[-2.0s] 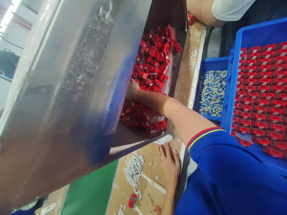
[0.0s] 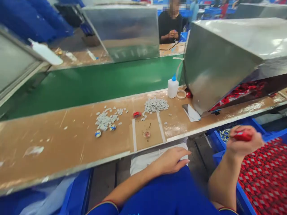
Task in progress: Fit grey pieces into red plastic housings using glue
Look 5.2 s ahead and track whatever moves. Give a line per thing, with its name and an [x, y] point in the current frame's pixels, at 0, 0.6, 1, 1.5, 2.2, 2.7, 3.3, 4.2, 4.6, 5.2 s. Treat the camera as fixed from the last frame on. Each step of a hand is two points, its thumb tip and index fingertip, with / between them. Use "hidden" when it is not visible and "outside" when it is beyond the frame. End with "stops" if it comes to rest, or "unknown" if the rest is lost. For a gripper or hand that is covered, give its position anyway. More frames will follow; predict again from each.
red plastic housing with grey stripe: [243, 136] [149, 158] [139, 153] [143, 146] [141, 147] [140, 146] [141, 146] [136, 144] [135, 145] [134, 146]
thin glue applicator stick: hidden [145, 138] [145, 138] [144, 136] [144, 132] [149, 132] [141, 141] [147, 136] stops
left hand: [188, 162]/[194, 156] [150, 161]/[151, 149] [140, 155]/[140, 148] [147, 148]/[146, 142] [144, 148]/[144, 142] [144, 147]/[142, 140] [144, 147]/[143, 140] [139, 147]/[138, 138] [137, 148]/[137, 139] [135, 149]/[134, 138]
right hand: [261, 127]/[237, 130] [150, 147]/[147, 151] [148, 135]/[149, 134] [150, 138]/[145, 139] [149, 132]/[146, 133] [151, 131]/[154, 133] [143, 142]/[145, 142] [149, 134]/[149, 130] [160, 112]/[159, 112] [163, 115]/[162, 116]

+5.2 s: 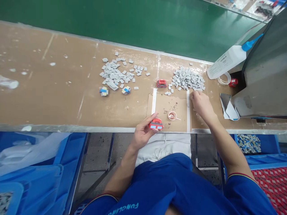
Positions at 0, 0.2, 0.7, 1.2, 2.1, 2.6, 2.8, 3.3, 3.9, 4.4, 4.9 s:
red plastic housing with grey stripe: [156, 125] [157, 125] [164, 126] [167, 126] [169, 127] [165, 124] [166, 124] [166, 125] [164, 126] [164, 130] [164, 132]
small grey plastic piece: hidden [188, 92] [173, 127] [173, 127] [175, 128] [170, 124] [171, 124] [171, 125] hidden hidden hidden
left hand: [158, 129]/[157, 114] [160, 132]/[158, 118] [168, 134]/[165, 120] [171, 134]/[170, 120] [173, 135]/[173, 119] [170, 130]/[168, 116] [170, 131]/[169, 117] [169, 131]/[169, 117] [168, 133]/[169, 120] [165, 138]/[168, 124] [165, 138]/[170, 125]
right hand: [195, 98]/[191, 98] [188, 96]/[184, 98] [178, 129]/[173, 129] [176, 127]/[175, 131] [177, 129]/[176, 132] [175, 125]/[172, 127] [174, 125]/[171, 127] [175, 126]/[173, 130] [172, 127]/[170, 133] [172, 134]/[169, 132] [170, 134]/[168, 135]

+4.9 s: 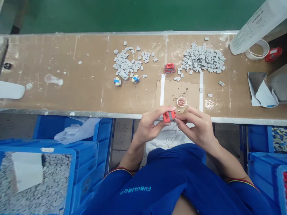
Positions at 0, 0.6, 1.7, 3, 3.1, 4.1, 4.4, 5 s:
red plastic housing with grey stripe: [170, 116] [168, 118] [178, 116] [182, 112] stops
left hand: [172, 123]/[175, 109] [170, 126]/[175, 111] [169, 122]/[172, 116] [172, 120]/[177, 118] [173, 119]/[178, 118] [176, 118]/[179, 118] [176, 119]/[178, 118] [179, 120]/[179, 118]
right hand: [176, 119]/[174, 120] [175, 122]/[174, 124] [176, 123]/[175, 109] [179, 119]/[178, 102] [180, 119]/[181, 99] [179, 116]/[178, 101] [180, 114]/[177, 100] [181, 114]/[176, 101]

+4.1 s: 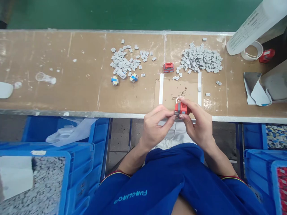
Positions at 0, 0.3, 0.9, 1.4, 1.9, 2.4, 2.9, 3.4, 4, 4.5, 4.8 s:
red plastic housing with grey stripe: [181, 109] [180, 110] [181, 110] [182, 114] [187, 117] [189, 113] [189, 115] [194, 116] [189, 128] [179, 128] [178, 126]
left hand: [176, 117]/[179, 117] [176, 118]/[178, 116] [179, 118]/[179, 117] [180, 122]/[181, 122] [186, 125]/[186, 125] [185, 120]/[186, 121] [186, 121]/[186, 121] [188, 122]/[187, 120] [193, 136]/[197, 120] [185, 142]/[190, 120] [184, 137]/[188, 121]
right hand: [179, 115]/[178, 100] [180, 113]/[177, 98] [181, 113]/[177, 99] [182, 118]/[179, 105] [190, 114]/[184, 106] [191, 114]/[187, 102] [192, 114]/[188, 103] [198, 124]/[195, 111] [189, 130]/[190, 118] [185, 135]/[182, 134] [186, 129]/[182, 134]

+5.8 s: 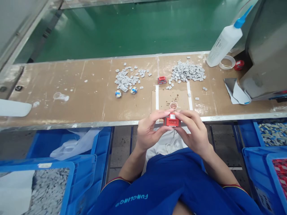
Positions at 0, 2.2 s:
red plastic housing with grey stripe: [162, 80] [253, 76]
left hand: [174, 130]/[171, 114] [249, 64]/[234, 81]
right hand: [176, 126]/[175, 112] outside

